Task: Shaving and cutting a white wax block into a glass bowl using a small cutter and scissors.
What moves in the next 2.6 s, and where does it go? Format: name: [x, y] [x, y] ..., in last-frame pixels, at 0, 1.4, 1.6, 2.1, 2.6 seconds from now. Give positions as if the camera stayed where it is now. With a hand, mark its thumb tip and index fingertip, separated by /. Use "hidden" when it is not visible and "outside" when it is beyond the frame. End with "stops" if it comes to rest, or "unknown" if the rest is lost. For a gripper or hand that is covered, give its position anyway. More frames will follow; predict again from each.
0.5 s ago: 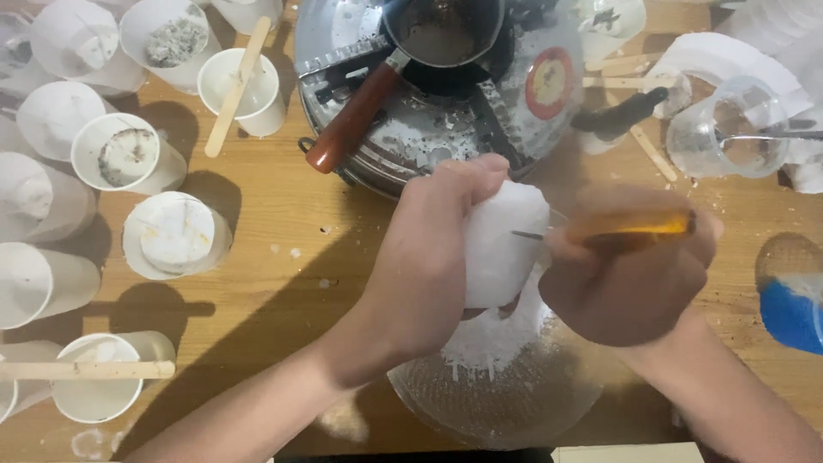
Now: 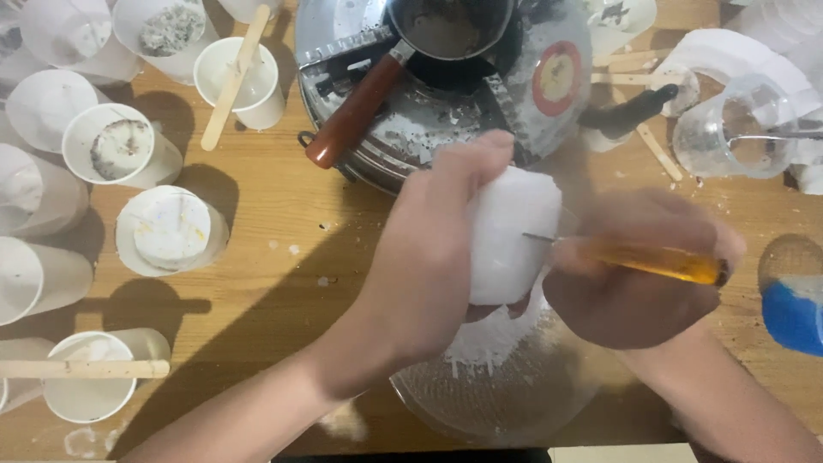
small cutter with orange handle: [637, 258] [632, 238] [631, 234] [660, 210] [648, 212]
left hand: [494, 150]/[530, 226] [482, 130]/[542, 222] [478, 134]/[538, 216] [490, 139]/[539, 165] [487, 132]/[543, 182]
right hand: [594, 252]/[621, 237] [571, 205]/[611, 206] [574, 207]/[601, 209] [602, 207]/[626, 196] [600, 204]/[647, 213]

